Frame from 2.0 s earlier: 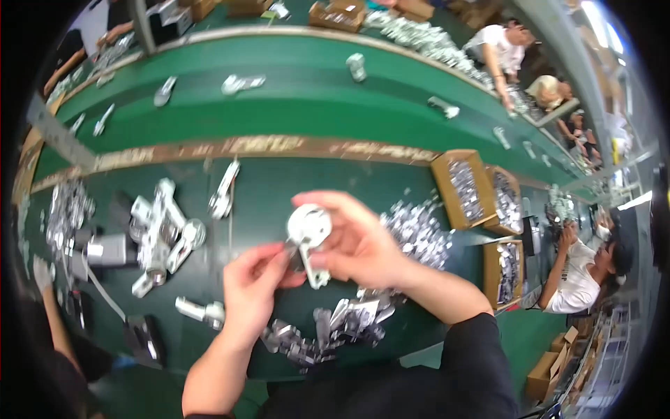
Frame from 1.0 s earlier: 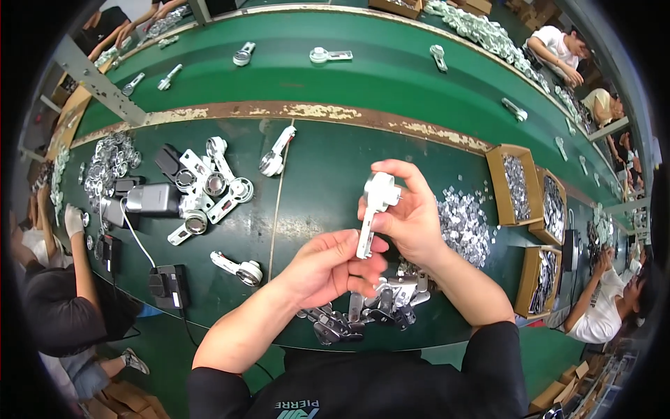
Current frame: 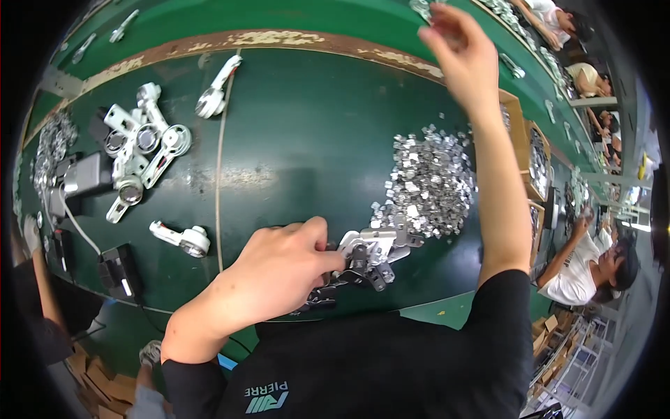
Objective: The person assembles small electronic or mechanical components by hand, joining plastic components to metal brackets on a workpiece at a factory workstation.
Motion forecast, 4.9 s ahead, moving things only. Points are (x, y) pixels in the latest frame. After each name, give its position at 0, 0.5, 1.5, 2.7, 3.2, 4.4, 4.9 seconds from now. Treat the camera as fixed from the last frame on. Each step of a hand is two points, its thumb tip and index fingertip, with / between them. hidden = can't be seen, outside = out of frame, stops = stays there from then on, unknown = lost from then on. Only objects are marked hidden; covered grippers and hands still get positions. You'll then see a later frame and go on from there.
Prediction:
white plastic mini fan housing: (423, 8) (527, 60) stops
white plastic mini fan housing: outside outside outside (291, 129) (290, 113) (449, 1) (449, 1)
small oval metallic plate: hidden (334, 220) (309, 155) hidden (296, 154) hidden hidden
left hand: (317, 277)/(334, 267) (323, 252)/(327, 244) (301, 172)/(303, 151) (284, 157)/(297, 146) (289, 160)/(290, 160) (323, 195)/(323, 179) (331, 194)/(332, 170)
right hand: (434, 41)/(440, 16) (393, 201)/(382, 198) (314, 163)/(307, 117) (296, 143)/(293, 84) (297, 135)/(302, 69) (392, 187)/(393, 179) (345, 174)/(340, 138)

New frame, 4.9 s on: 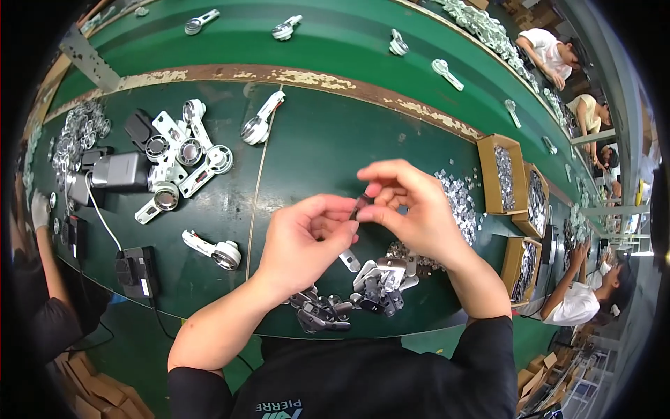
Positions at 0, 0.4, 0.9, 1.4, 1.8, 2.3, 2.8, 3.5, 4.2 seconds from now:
white plastic mini fan housing: (398, 43) (398, 43) (393, 46) (340, 145) (350, 155) (328, 177) (374, 174) (432, 54) (478, 66)
small oval metallic plate: (360, 207) (332, 193) (314, 184) (316, 181) (323, 188) (329, 201) hidden hidden hidden
left hand: (351, 227)/(353, 206) (327, 211)/(326, 189) (305, 189)/(304, 179) (311, 186)/(313, 178) (316, 188)/(320, 182) (315, 189)/(325, 189) (330, 199)/(357, 211) (337, 265)/(352, 251) (323, 225)/(323, 216)
right hand: (365, 210)/(363, 179) (337, 196)/(338, 151) (403, 51)/(388, 38) (343, 174)/(356, 110) (351, 167)/(358, 110) (333, 181)/(332, 128) (358, 181)/(364, 119) (432, 59)/(441, 42) (381, 247)/(387, 239)

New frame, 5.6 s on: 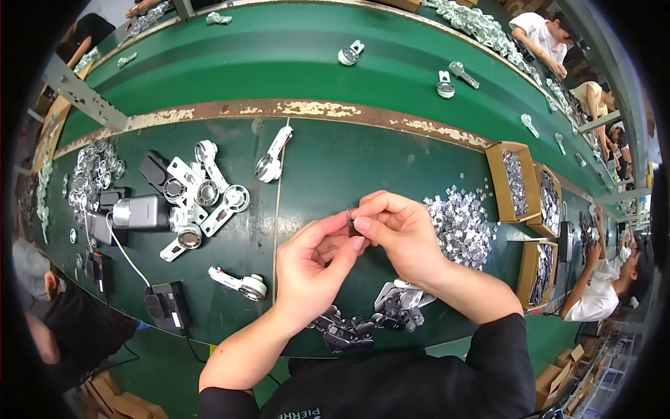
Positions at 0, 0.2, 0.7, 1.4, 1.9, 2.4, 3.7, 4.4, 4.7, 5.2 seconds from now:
white plastic mini fan housing: (445, 84) (445, 84) (449, 97) (354, 213) (364, 214) (455, 80) (520, 123) stops
white plastic mini fan housing: (351, 52) (351, 52) (351, 52) (351, 52) (351, 52) (351, 52) (351, 52) (351, 52) (441, 66) (342, 204)
small oval metallic plate: (352, 222) (360, 218) (337, 225) (345, 227) (352, 228) hidden hidden hidden hidden hidden
small oval metallic plate: hidden hidden hidden hidden hidden hidden (364, 226) (339, 229) (338, 219) (341, 223)
left hand: (352, 241)/(349, 213) (351, 239)/(353, 220) (334, 228)/(336, 219) (336, 226)/(347, 220) (347, 235)/(360, 241) (396, 296)/(407, 268) (359, 238)/(358, 216) (335, 232)/(332, 222) (332, 221)/(328, 214) (333, 220)/(338, 213)
right hand: (360, 222)/(359, 213) (358, 228)/(369, 197) (459, 95)/(446, 87) (351, 219)/(342, 173) (361, 224)/(358, 166) (451, 90)/(451, 72) (379, 226)/(371, 209) (469, 87)/(459, 78) (450, 82)/(438, 67) (348, 206)/(338, 158)

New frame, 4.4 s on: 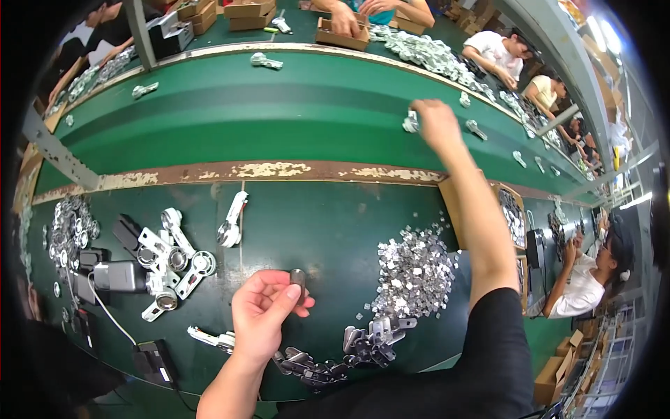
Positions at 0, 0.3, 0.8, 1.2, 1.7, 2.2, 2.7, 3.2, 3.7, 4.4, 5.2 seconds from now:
white plastic mini fan housing: (411, 123) (381, 120) (276, 284) (277, 296) (335, 299) (398, 124) (444, 153) stops
white plastic mini fan housing: (266, 61) (266, 61) (266, 61) (266, 61) (266, 61) (266, 61) (266, 61) (266, 61) (266, 61) (234, 188) (302, 276)
small oval metallic plate: hidden hidden hidden hidden hidden hidden (333, 316) (329, 305) (311, 283) (256, 259) (287, 276)
left hand: (293, 288)/(291, 279) (290, 278)/(286, 272) (291, 277)/(295, 270) (283, 281)/(301, 268) (319, 296)/(309, 289) (347, 352)/(355, 324) (325, 325)/(335, 313) (318, 318)/(325, 317) (308, 296)/(306, 269) (248, 264)/(250, 256) (289, 285)/(301, 274)
right hand: (417, 122)/(406, 115) (397, 120)/(384, 107) (300, 266)/(285, 224) (300, 267)/(286, 214) (315, 281)/(312, 245) (391, 122)/(397, 109) (358, 311)/(362, 308) (344, 311)/(342, 303) (317, 287)/(326, 251) (265, 188)/(239, 162) (301, 272)/(296, 227)

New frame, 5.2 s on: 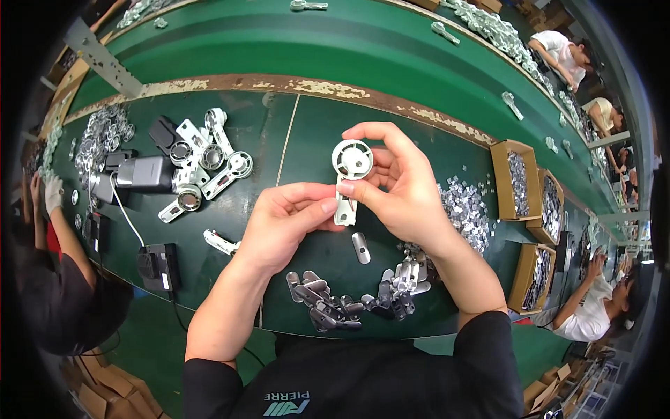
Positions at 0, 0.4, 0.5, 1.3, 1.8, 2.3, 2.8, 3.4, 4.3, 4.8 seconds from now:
white plastic mini fan housing: (350, 176) (350, 177) (351, 178) (468, 95) stops
white plastic mini fan housing: (221, 243) (221, 243) (221, 243) (221, 243) (221, 243) (221, 243) (221, 243) (239, 249) (363, 195) (366, 192)
small oval metallic plate: (327, 187) (343, 199) hidden hidden hidden hidden hidden hidden hidden hidden
small oval metallic plate: hidden hidden hidden (363, 229) (364, 223) (367, 223) (333, 183) hidden hidden hidden
left hand: (326, 200)/(341, 192) (339, 213)/(334, 210) (345, 215)/(336, 209) (349, 236)/(354, 228) (355, 232)/(361, 214) (367, 230)/(371, 217) (323, 177)/(341, 175) (395, 271)/(402, 264) (340, 216)/(352, 210) (330, 217)/(357, 208)
right hand: (342, 188)/(347, 138) (355, 196)/(352, 135) (350, 197)/(350, 143) (411, 220)/(416, 212) (391, 240)/(391, 232) (374, 218)/(374, 168) (336, 180)/(345, 128) (249, 223)/(232, 223) (359, 202)/(361, 159) (356, 205)/(361, 150)

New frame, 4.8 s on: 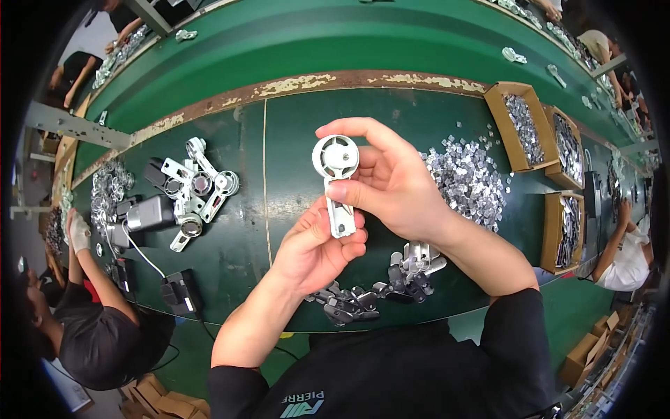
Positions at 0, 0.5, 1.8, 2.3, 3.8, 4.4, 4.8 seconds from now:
white plastic mini fan housing: (337, 178) (331, 177) (377, 170) (367, 175) (437, 23) stops
small oval metallic plate: hidden hidden hidden hidden (290, 262) (299, 216) (324, 188)
left hand: (313, 212)/(342, 195) (326, 211)/(333, 196) (361, 220)/(347, 209) (341, 217)/(337, 211) (293, 273)/(263, 256) (306, 221)/(290, 211) (327, 208)/(316, 186)
right hand: (331, 194)/(323, 136) (339, 181)/(327, 142) (353, 188)/(348, 141) (348, 196)/(338, 136) (420, 213)/(419, 208) (319, 214)/(312, 210) (334, 191)/(334, 182)

